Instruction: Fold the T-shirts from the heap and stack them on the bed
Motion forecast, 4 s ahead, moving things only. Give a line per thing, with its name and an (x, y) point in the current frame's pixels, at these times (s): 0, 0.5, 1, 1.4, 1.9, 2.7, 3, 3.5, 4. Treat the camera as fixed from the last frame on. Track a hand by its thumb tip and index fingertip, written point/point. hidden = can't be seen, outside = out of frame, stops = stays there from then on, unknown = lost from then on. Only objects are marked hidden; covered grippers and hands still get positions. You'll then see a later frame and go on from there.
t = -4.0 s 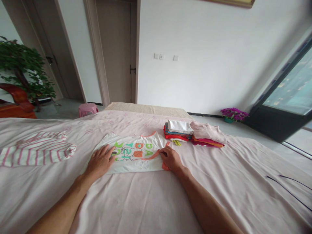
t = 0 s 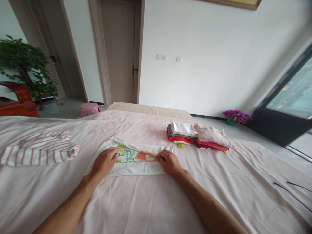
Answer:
left hand: (117, 154)/(121, 149) (114, 140)/(115, 136) unknown
right hand: (160, 158)/(157, 159) (160, 157)/(157, 159) (160, 157)/(157, 158) (159, 158)/(157, 157) (162, 159)/(159, 160) (168, 163)/(166, 163) (168, 159)/(169, 162) (174, 151)/(171, 150) (171, 156)/(167, 153)

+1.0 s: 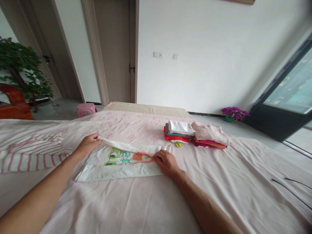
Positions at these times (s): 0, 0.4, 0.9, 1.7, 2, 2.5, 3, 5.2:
right hand: (157, 157)/(154, 159) (155, 159)/(154, 158) (158, 159)/(155, 161) (165, 163)/(163, 163) (164, 159)/(166, 162) (171, 151)/(168, 150) (168, 156)/(163, 153) (163, 162)/(158, 162)

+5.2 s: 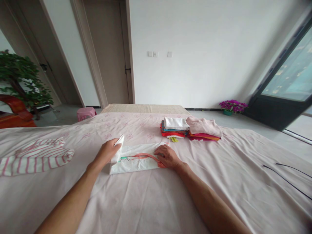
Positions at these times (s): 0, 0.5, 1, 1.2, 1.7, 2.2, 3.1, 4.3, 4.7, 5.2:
white printed T-shirt with orange trim: hidden (139, 158) (139, 157) (139, 157) (139, 158) (139, 158) (125, 158) (141, 158) stops
right hand: (158, 156)/(154, 156) (158, 156)/(154, 157) (158, 155)/(154, 156) (158, 156)/(154, 156) (158, 156)/(154, 156) (157, 155)/(154, 157) (170, 139)/(167, 142) (158, 149)/(155, 146) stops

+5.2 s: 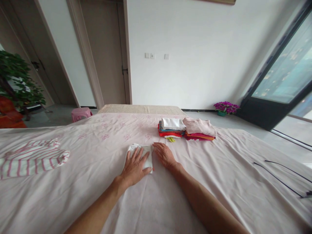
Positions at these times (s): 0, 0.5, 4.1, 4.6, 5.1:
white printed T-shirt with orange trim: (139, 158) (138, 159) (174, 123) stops
left hand: (151, 168)/(149, 153) (116, 153)/(116, 145) (112, 158)/(116, 153) stops
right hand: (155, 149)/(152, 145) (158, 148)/(155, 146) (170, 127)/(172, 125) (168, 120)/(167, 115) (167, 129)/(165, 124)

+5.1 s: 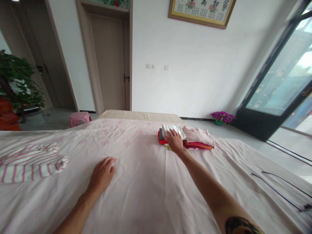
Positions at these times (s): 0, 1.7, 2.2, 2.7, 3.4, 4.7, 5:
pink-and-white striped shirt: (30, 163) (30, 163) (30, 163) (30, 163) (30, 163) (113, 165) (112, 166)
left hand: (112, 166)/(116, 160) (81, 182)/(78, 175) (79, 182)/(77, 174) (78, 181)/(77, 174) (79, 181)/(77, 173) (91, 163)/(88, 157) (85, 162)/(84, 162)
right hand: (167, 138)/(166, 132) (167, 168)/(164, 160) (168, 167)/(164, 161) (168, 167)/(164, 160) (168, 167)/(164, 160) (167, 167)/(163, 162) (160, 165)/(156, 160)

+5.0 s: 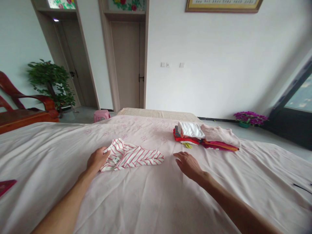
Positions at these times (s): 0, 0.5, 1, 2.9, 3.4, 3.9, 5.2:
pink-and-white striped shirt: (132, 157) (127, 150) (142, 149) (143, 132) (144, 149) stops
left hand: (110, 150)/(109, 151) (102, 138)/(103, 136) (131, 152)/(133, 144) (109, 135)/(111, 135) (102, 162)/(103, 164) (146, 145)/(145, 140) (139, 142)/(137, 139)
right hand: (178, 160)/(173, 156) (156, 139)/(154, 139) (133, 169)/(134, 151) (182, 138)/(178, 135) (183, 162)/(177, 163) (154, 150)/(154, 142) (162, 149)/(164, 142)

